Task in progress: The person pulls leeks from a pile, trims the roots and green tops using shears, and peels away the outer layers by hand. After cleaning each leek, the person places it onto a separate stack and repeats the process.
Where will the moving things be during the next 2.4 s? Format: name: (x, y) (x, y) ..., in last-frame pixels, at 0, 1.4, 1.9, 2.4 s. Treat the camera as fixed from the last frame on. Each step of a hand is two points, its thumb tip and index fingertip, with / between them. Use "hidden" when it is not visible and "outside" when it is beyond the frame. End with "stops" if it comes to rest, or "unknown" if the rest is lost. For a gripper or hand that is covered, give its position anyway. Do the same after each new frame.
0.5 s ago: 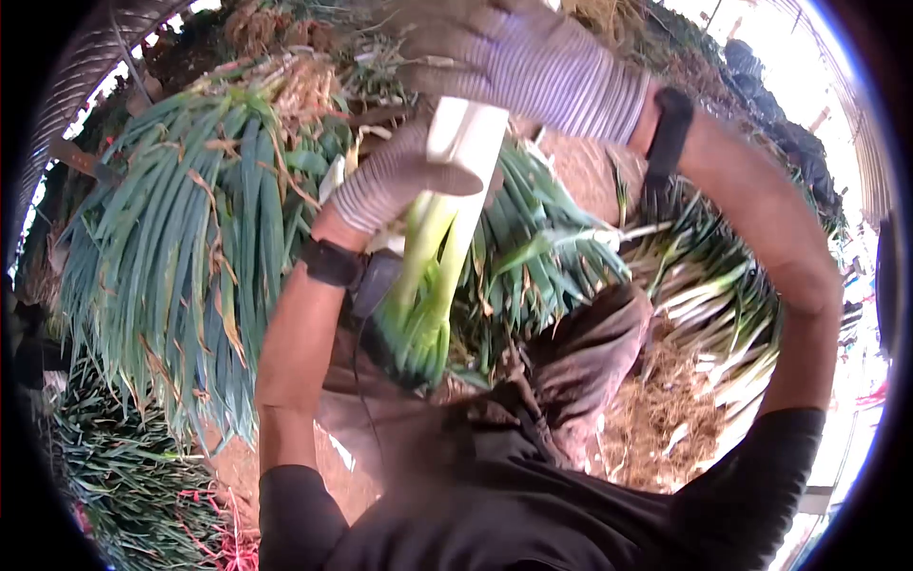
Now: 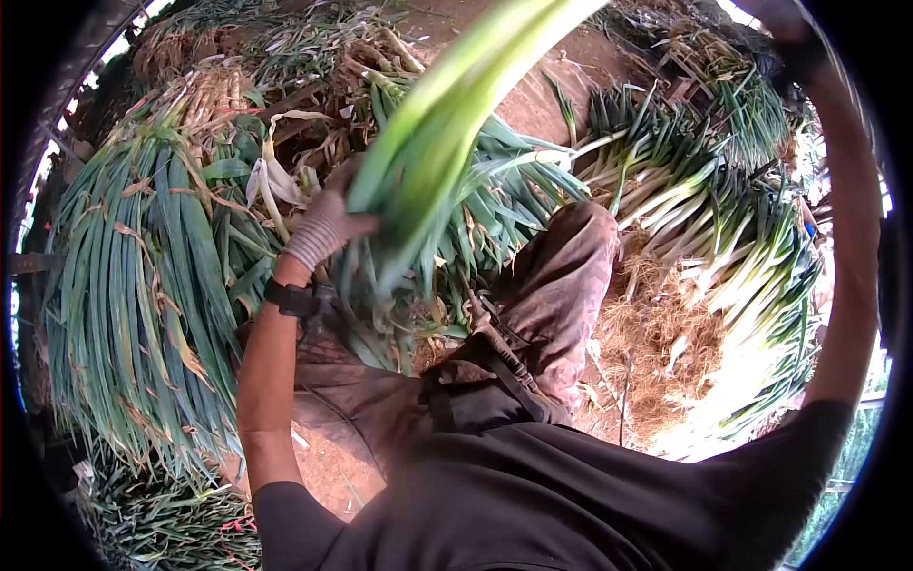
bunch of peeled leeks: (464, 93) (726, 236) (726, 236) hidden
clump of leek peelings and dry leaves: (282, 178) (335, 182) (342, 254) (390, 311)
left hand: (363, 217)/(338, 169) (340, 187)/(326, 193) (372, 302)/(362, 301) (370, 313)/(363, 311)
right hand: outside (688, 261)/(704, 262) (373, 280)/(371, 279) (429, 313)/(443, 307)

